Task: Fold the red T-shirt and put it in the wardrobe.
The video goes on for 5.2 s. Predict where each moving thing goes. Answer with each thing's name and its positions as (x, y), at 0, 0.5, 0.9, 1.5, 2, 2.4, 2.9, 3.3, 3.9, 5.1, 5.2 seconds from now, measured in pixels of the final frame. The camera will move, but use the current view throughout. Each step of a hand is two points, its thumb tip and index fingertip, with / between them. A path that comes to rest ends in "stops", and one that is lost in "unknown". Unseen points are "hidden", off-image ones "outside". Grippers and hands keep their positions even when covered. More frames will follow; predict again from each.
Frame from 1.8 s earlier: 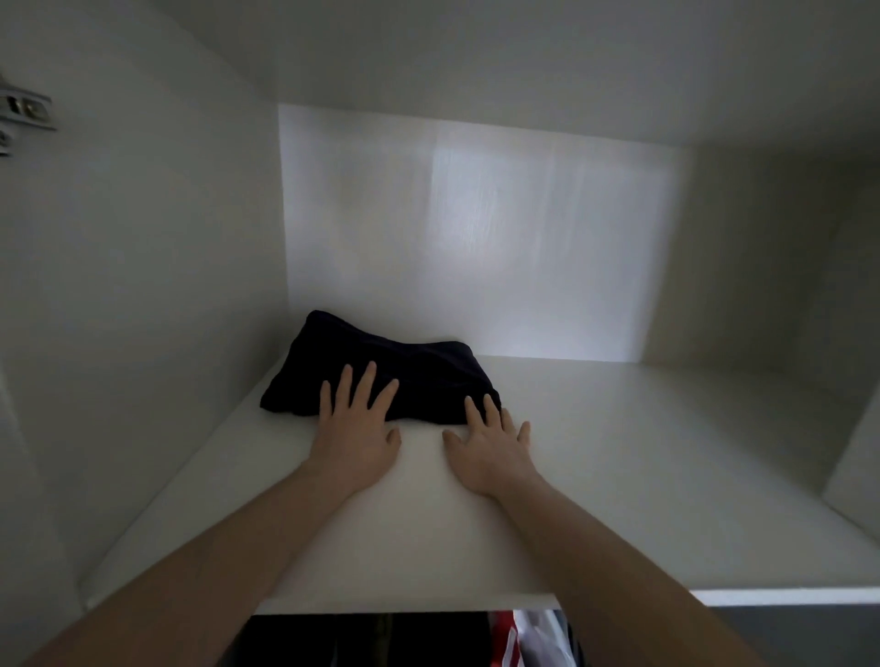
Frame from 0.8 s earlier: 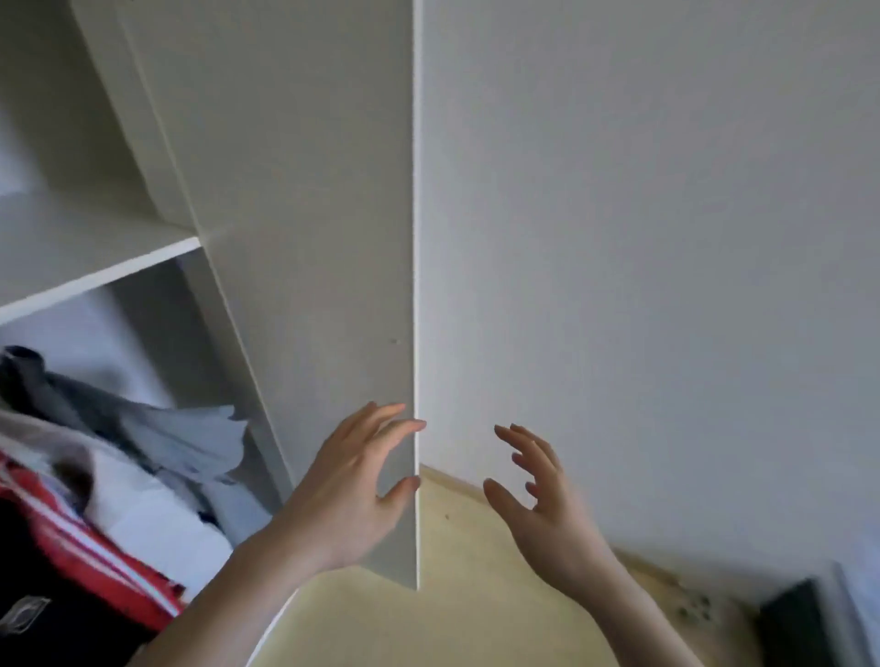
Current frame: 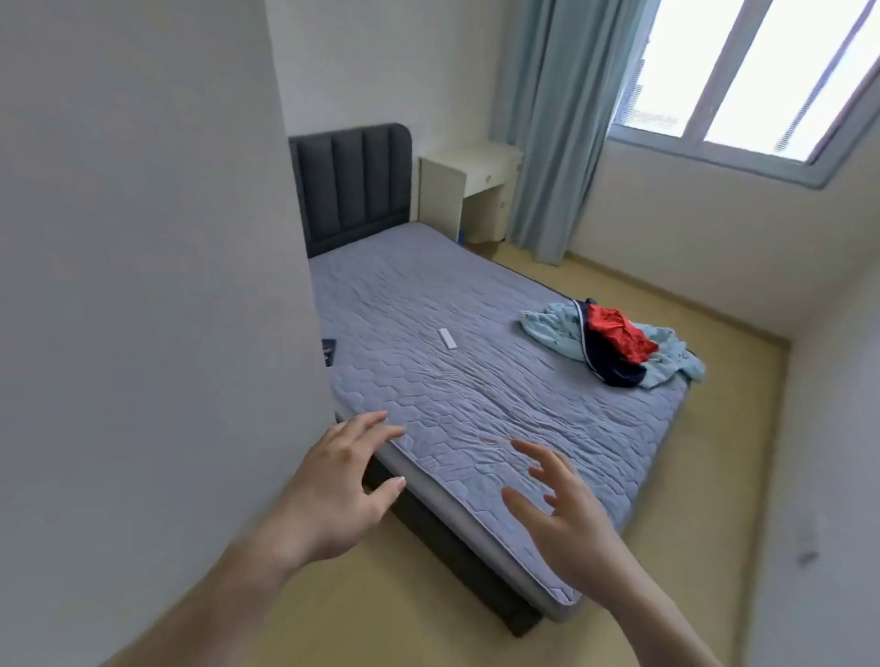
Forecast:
red T-shirt: (620, 333) (620, 333) (620, 333) (620, 333) (620, 333) (620, 333) (620, 333) (619, 329) (660, 336) (572, 313) (576, 308)
left hand: (403, 476)/(406, 426) (665, 411)/(668, 379) (741, 382)/(731, 355) (713, 318)/(702, 304) (689, 307)/(680, 298) (659, 313)/(647, 308) (630, 346)/(622, 343) (637, 368)/(631, 367) (656, 343)/(640, 327) (566, 301)/(560, 304) (583, 299)/(574, 299)
right hand: (505, 484)/(510, 440) (731, 443)/(739, 413) (821, 395)/(817, 372) (781, 326)/(776, 313) (743, 308)/(736, 302) (695, 320)/(684, 319) (649, 357)/(637, 357) (641, 356)/(637, 351) (667, 312)/(666, 308) (612, 257)/(618, 262) (618, 256)/(623, 260)

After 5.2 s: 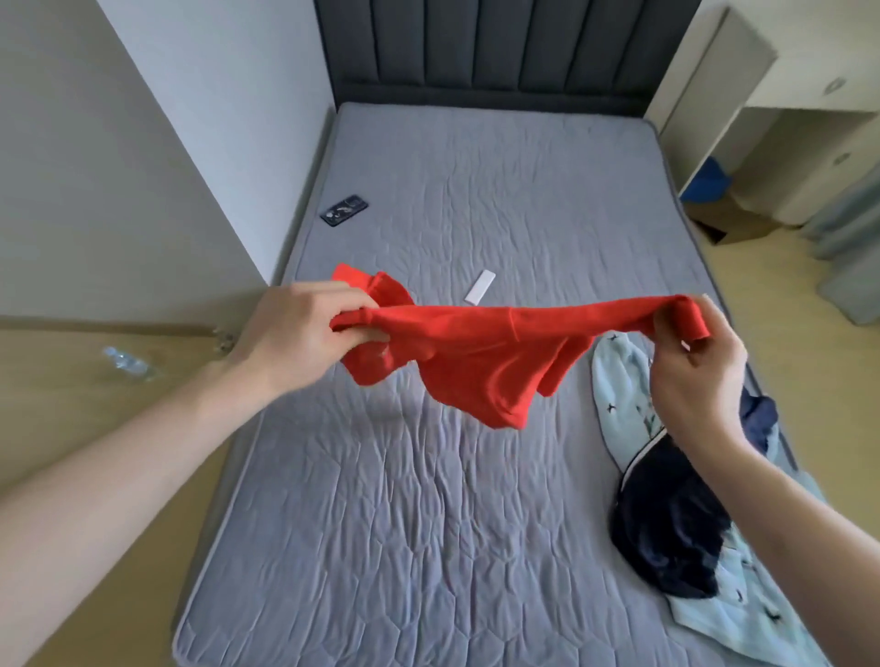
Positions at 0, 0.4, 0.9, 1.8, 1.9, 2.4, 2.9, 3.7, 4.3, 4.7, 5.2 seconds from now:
red T-shirt: (481, 355) (469, 444) (452, 493) (434, 512) (434, 515) (435, 501) (435, 503) (448, 514) (447, 510) (457, 493) (484, 491)
left hand: (384, 330)/(375, 316) (366, 488)/(390, 482) (351, 588)/(353, 587) (332, 397)/(331, 411) (347, 408)/(341, 419) (375, 476)/(369, 461) (373, 558)/(330, 551) (324, 563)/(322, 539) (322, 597)/(338, 572) (362, 504)/(370, 486) (459, 407)/(484, 408)
right hand: (667, 315)/(661, 333) (545, 521)/(540, 519) (525, 616)/(512, 617) (648, 399)/(641, 421) (608, 402)/(599, 414) (522, 476)/(541, 463) (505, 578)/(513, 574) (492, 590)/(493, 571) (450, 632)/(438, 622) (511, 577)/(505, 562) (568, 543)/(557, 530)

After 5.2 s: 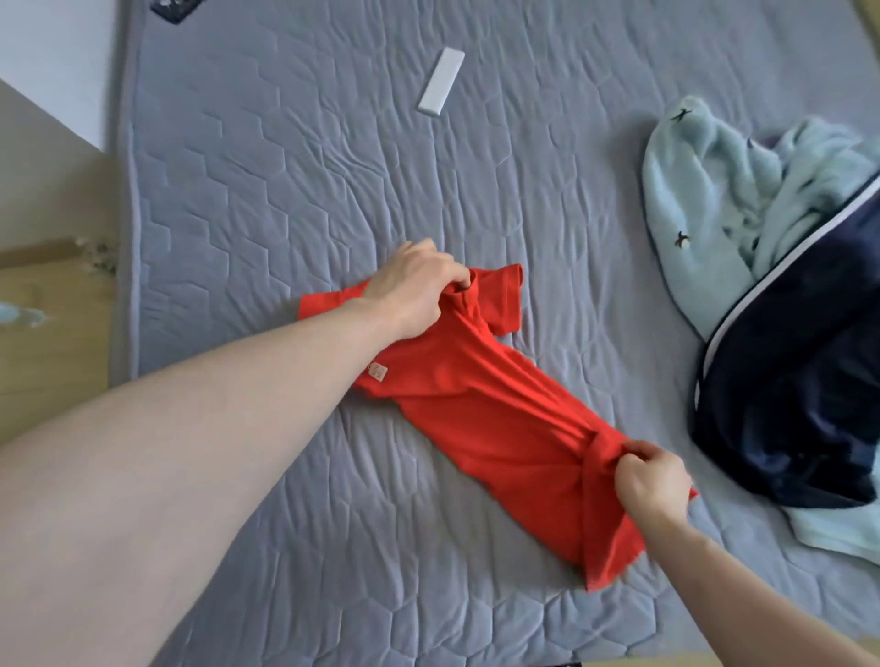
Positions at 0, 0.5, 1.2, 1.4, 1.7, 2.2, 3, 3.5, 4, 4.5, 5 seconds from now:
red T-shirt: (488, 406) (498, 394) (483, 396) (485, 395) (489, 419) (498, 484) (431, 380) (446, 371) (443, 387) (441, 416) (442, 430)
left hand: (420, 285)/(467, 279) (434, 341)/(424, 299) (485, 504)/(497, 476) (569, 540)/(543, 546) (552, 574)/(542, 571) (513, 663)/(502, 656) (338, 359)/(339, 353) (388, 370)/(361, 318) (393, 366)/(389, 363) (406, 392)/(390, 350) (401, 388)/(409, 386)
right hand: (631, 469)/(609, 448) (628, 450)/(673, 470) (628, 477)/(628, 471) (637, 501)/(632, 498) (637, 562)/(632, 554) (627, 639)/(629, 641) (438, 302)/(447, 320) (486, 361)/(553, 334) (511, 377)/(520, 368) (482, 382)/(515, 340) (489, 406)/(484, 412)

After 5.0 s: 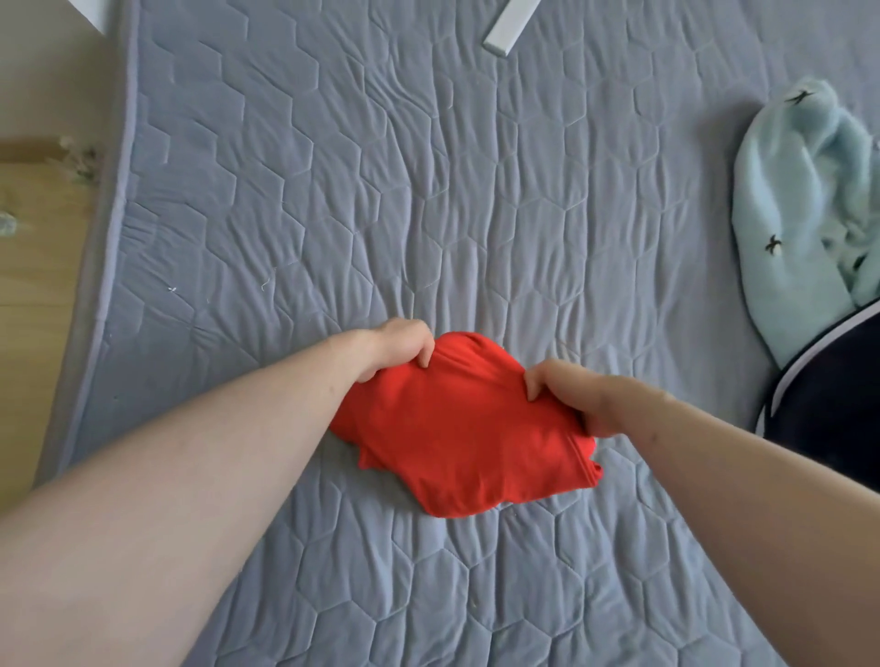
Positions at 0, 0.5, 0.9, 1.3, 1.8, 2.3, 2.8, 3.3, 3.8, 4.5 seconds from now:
red T-shirt: (467, 424) (461, 429) (481, 474) (481, 479) (482, 497) (490, 507) (491, 533) outside hidden hidden
left hand: (427, 367)/(434, 366) (402, 409)/(391, 390) (400, 486)/(391, 511) (456, 445)/(445, 376) (401, 493)/(371, 463) (426, 525)/(390, 489) (451, 523)/(462, 474) unknown
right hand: (528, 404)/(517, 410) (508, 446)/(517, 439) (545, 415)/(553, 399) (524, 473)/(568, 449) (507, 457)/(543, 391) (538, 456)/(547, 442) (534, 510)/(540, 482) outside unknown

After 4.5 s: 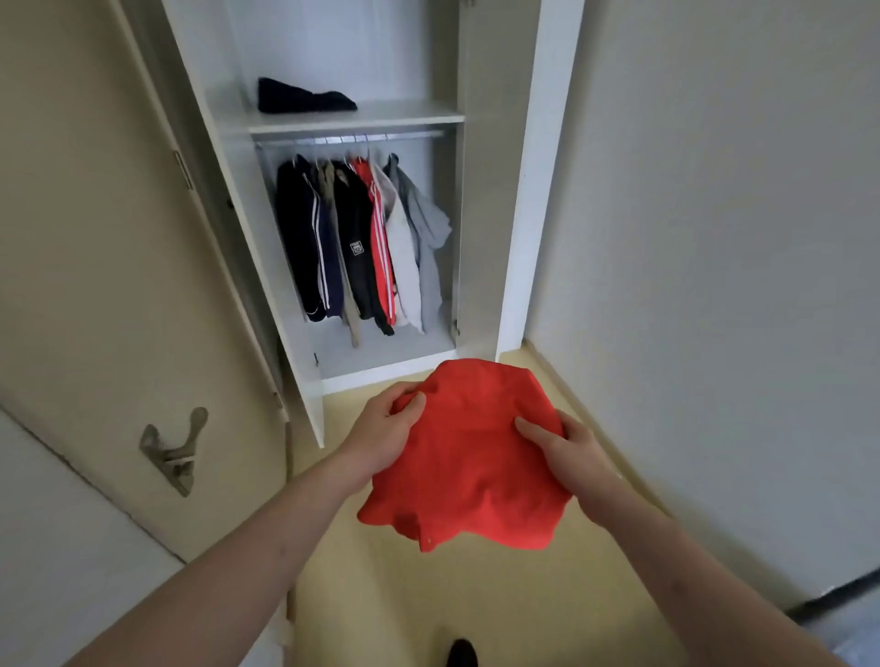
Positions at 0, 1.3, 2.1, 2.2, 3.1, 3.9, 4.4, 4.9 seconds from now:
red T-shirt: (467, 454) (379, 139) (390, 101) (390, 96) (390, 97) (379, 93) stops
left hand: (423, 392)/(434, 389) (353, 104)/(357, 106) (367, 72)/(368, 76) (368, 70)/(370, 73) (376, 113)/(382, 102) (374, 101)/(374, 96) stops
right hand: (516, 416)/(523, 416) (399, 115)/(405, 117) (401, 81)/(405, 87) (402, 78)/(406, 84) (392, 104)/(395, 102) (382, 99)/(385, 99) (382, 96)/(385, 92) (386, 105)/(393, 95)

